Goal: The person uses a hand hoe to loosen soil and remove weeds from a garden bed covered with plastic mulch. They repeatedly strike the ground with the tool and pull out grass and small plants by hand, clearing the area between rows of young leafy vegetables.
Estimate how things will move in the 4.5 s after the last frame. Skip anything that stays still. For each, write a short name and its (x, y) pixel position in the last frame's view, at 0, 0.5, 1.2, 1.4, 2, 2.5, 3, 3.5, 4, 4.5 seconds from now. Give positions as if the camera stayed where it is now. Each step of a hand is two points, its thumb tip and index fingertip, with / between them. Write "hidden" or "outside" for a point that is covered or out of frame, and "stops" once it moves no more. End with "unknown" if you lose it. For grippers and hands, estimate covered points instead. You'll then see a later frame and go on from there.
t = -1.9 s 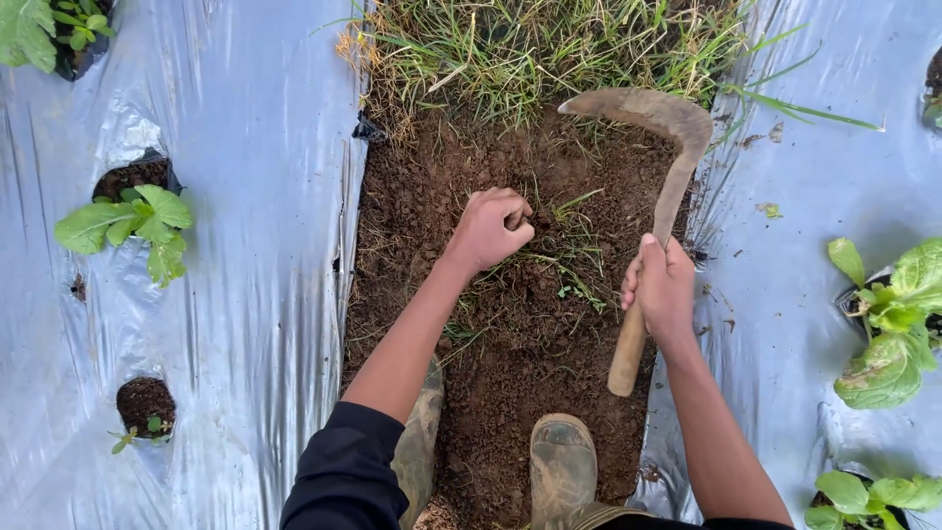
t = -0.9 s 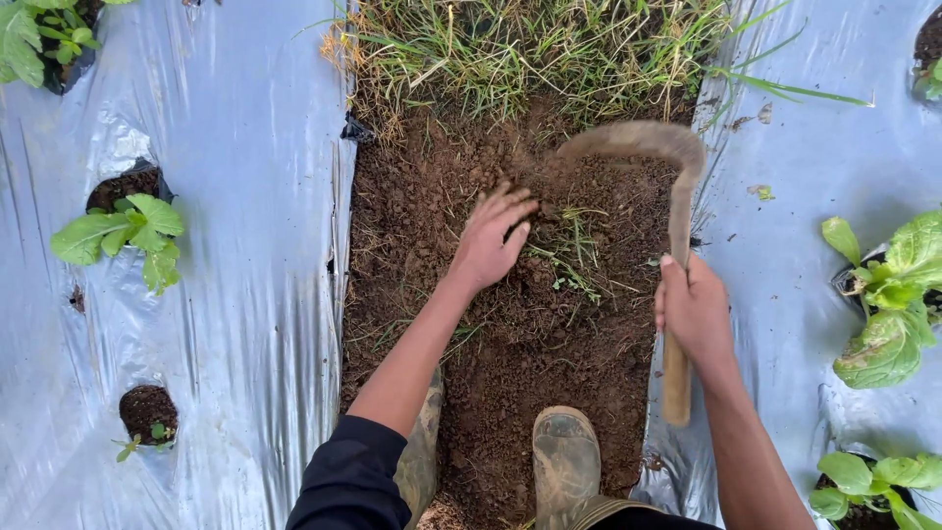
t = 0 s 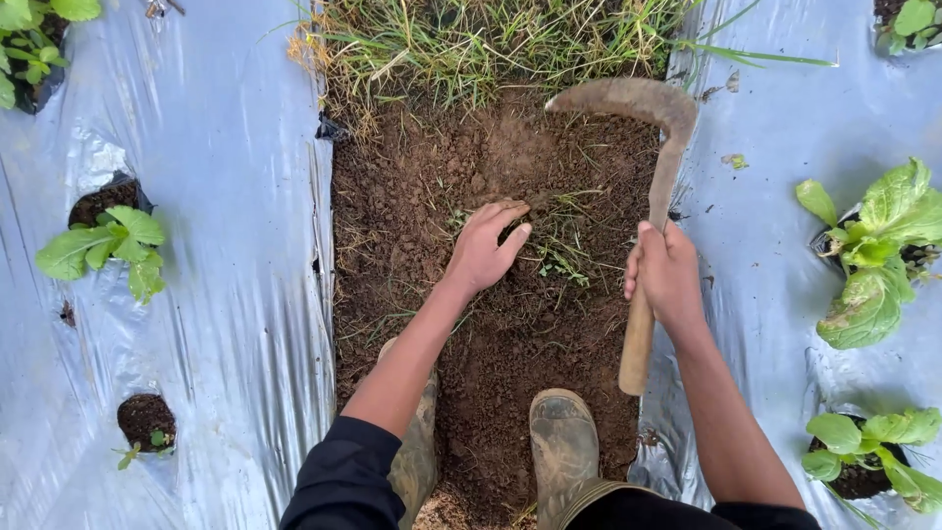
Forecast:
curved sickle-like hoe with wooden handle: (659, 203) (558, 227) (627, 138) (620, 123) (563, 186) (497, 194) (502, 192) (534, 190) (554, 162) (502, 186)
left hand: (527, 230)/(527, 210) (406, 185)/(411, 178) (493, 157)/(506, 106) (482, 114)/(493, 66) (458, 95)/(456, 98) (451, 95)/(453, 96) (452, 96)/(452, 99) (453, 98)/(457, 105) (463, 99)/(463, 108) (456, 101)/(460, 116)
right hand: (646, 227)/(628, 235) (563, 250)/(567, 258) (611, 160)/(608, 165) (600, 142)/(592, 152) (529, 192)/(519, 192) (470, 204)/(459, 210) (474, 204)/(462, 210) (504, 200)/(490, 204) (518, 172)/(504, 172) (477, 198)/(468, 205)

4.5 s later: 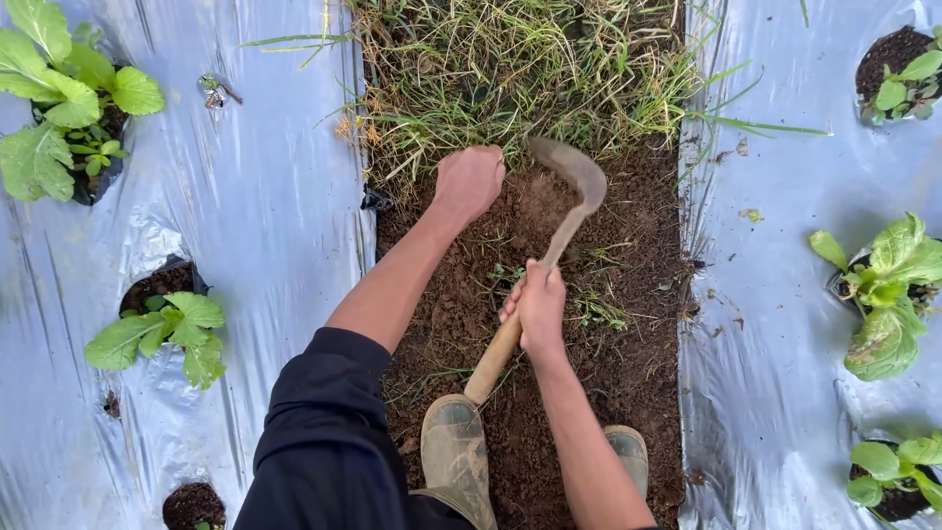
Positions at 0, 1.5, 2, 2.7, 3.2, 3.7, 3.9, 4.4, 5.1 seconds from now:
curved sickle-like hoe with wooden handle: (555, 249) (615, 229) (637, 221) (623, 261) (649, 234) (613, 204) (554, 227) (561, 231) (542, 246)
tuft of green grass: (502, 152) (516, 190) (521, 206) (515, 222) (500, 243) stops
left hand: (494, 168)/(496, 180) (508, 210)/(503, 204) (515, 217)/(508, 209) (491, 222)/(485, 217) (505, 226)/(515, 201) (472, 148)/(463, 127) (459, 166)/(459, 155) (454, 171)/(458, 163) (452, 172)/(455, 162)
right hand: (533, 261)/(522, 267) (608, 243)/(603, 262) (625, 237)/(623, 257) (621, 281)/(614, 290) (644, 255)/(634, 262) (592, 219)/(580, 237) (539, 239)/(533, 252) (543, 246)/(534, 260) (523, 256)/(514, 272)

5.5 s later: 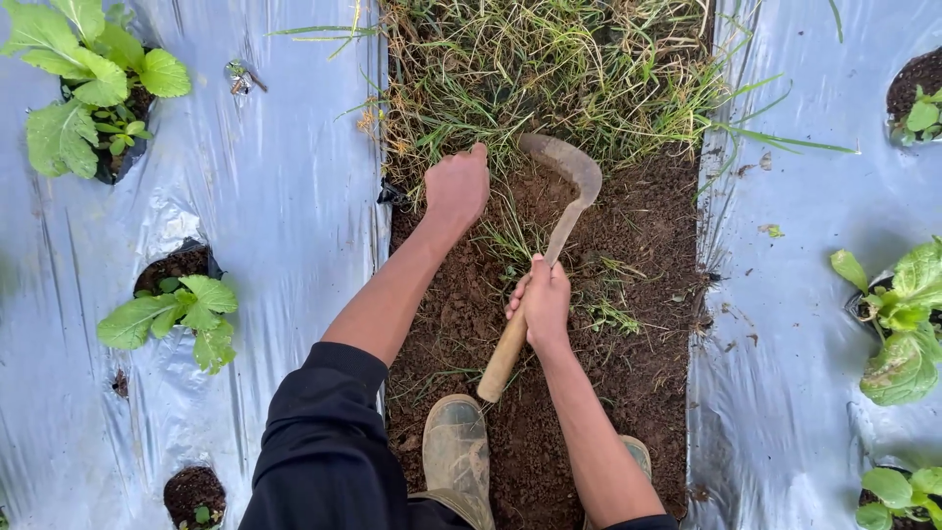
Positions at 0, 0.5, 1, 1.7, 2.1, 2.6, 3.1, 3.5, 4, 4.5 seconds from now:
curved sickle-like hoe with wooden handle: (556, 244) (583, 251) (597, 229) (568, 239) (579, 244) (584, 243) (559, 234) (562, 244) (576, 265) (642, 228)
left hand: (480, 176)/(476, 162) (479, 174)/(475, 161) (467, 181)/(469, 160) (477, 171)/(474, 172) (476, 168)/(473, 173) (474, 169)/(471, 174) (458, 140)/(452, 146) (453, 137)/(450, 146) (454, 140)/(450, 139) (494, 209)/(505, 185)
right hand: (538, 256)/(531, 272) (561, 261)/(549, 277) (571, 241)/(555, 256) (551, 255)/(540, 268) (562, 263)/(550, 272) (569, 258)/(555, 268) (544, 250)/(538, 265) (549, 260)/(536, 272) (575, 285)/(566, 295) (637, 244)/(629, 262)

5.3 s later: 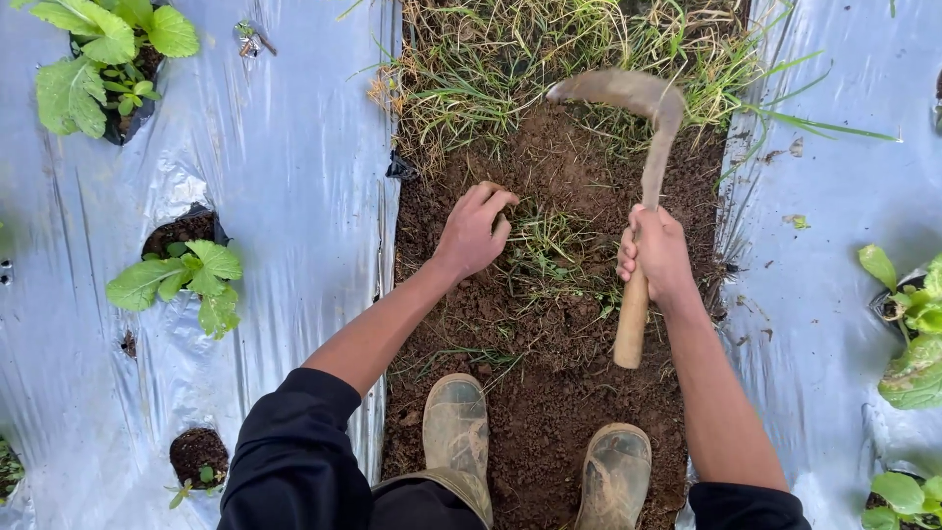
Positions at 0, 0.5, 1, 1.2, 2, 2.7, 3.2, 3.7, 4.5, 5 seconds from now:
curved sickle-like hoe with wooden handle: (651, 188) (631, 196) (599, 209) (605, 202) (610, 208) (647, 194) (635, 187) (659, 238) (623, 231) (705, 208)
left hand: (500, 216)/(516, 205) (499, 201)/(506, 186) (484, 195)/(485, 167) (480, 195)/(481, 168) (474, 194)/(475, 167) (515, 216)/(516, 188) (463, 171)/(464, 159) (504, 203)/(508, 175) (491, 194)/(493, 181) (563, 279)/(576, 236)
right hand: (635, 212)/(632, 227) (621, 215)/(619, 233) (589, 225)/(591, 243) (596, 219)/(596, 237) (602, 223)/(600, 243) (633, 215)/(621, 231) (622, 212)/(615, 228) (661, 256)/(650, 267) (616, 256)/(604, 264) (685, 230)/(672, 234)

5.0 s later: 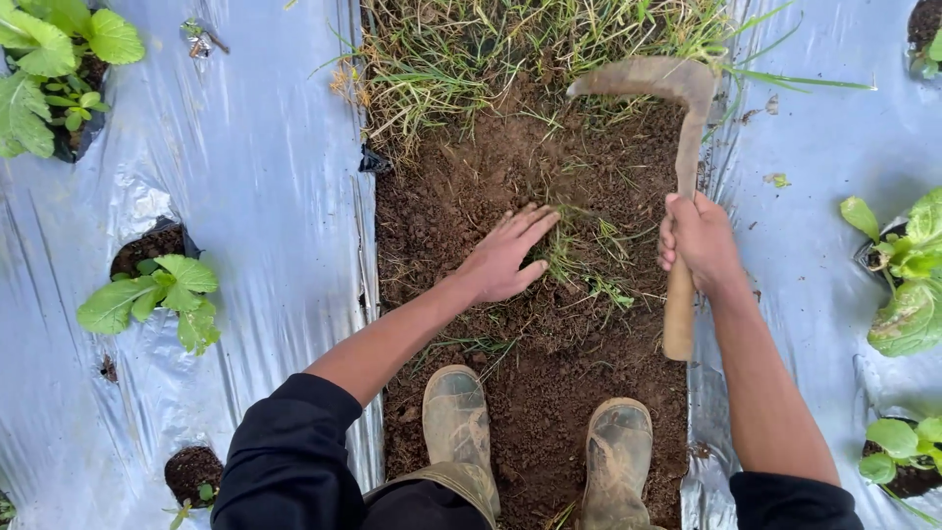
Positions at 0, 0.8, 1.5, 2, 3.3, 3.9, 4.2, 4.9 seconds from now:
curved sickle-like hoe with wooden handle: (686, 177) (677, 174) (671, 229) (640, 256) (536, 183) (574, 177) (547, 180) (534, 187)
left hand: (549, 262)/(558, 217) (555, 238)/(546, 221) (559, 242)/(551, 219) (542, 208)/(533, 183) (461, 115)/(446, 128) (451, 117)/(456, 135) stops
right hand: (667, 200)/(654, 206) (660, 201)/(650, 211) (654, 254)/(647, 266) (629, 276)/(620, 286) (516, 200)/(508, 208) (543, 193)/(529, 204) (526, 202)/(514, 209) (515, 209)/(506, 216)

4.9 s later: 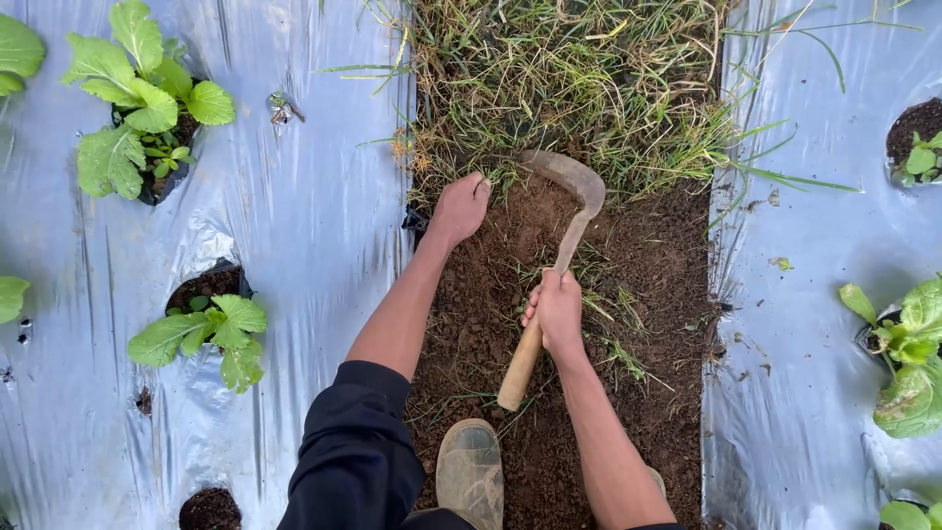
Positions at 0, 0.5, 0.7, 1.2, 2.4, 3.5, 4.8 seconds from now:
curved sickle-like hoe with wooden handle: (565, 253) (571, 253) (608, 239) (605, 236) (672, 234) (635, 232) (600, 159)
left hand: (482, 181)/(485, 202) (480, 182)/(488, 195) (482, 181)/(486, 203) (477, 182)/(476, 204) (507, 230)/(499, 212) (491, 214)/(481, 207) (528, 213)/(521, 186)
right hand: (547, 272)/(538, 277) (556, 273)/(543, 273) (579, 250)/(567, 254) (582, 253)/(570, 265) (656, 261)/(648, 270) (625, 252)/(623, 268) (593, 178)/(595, 174)

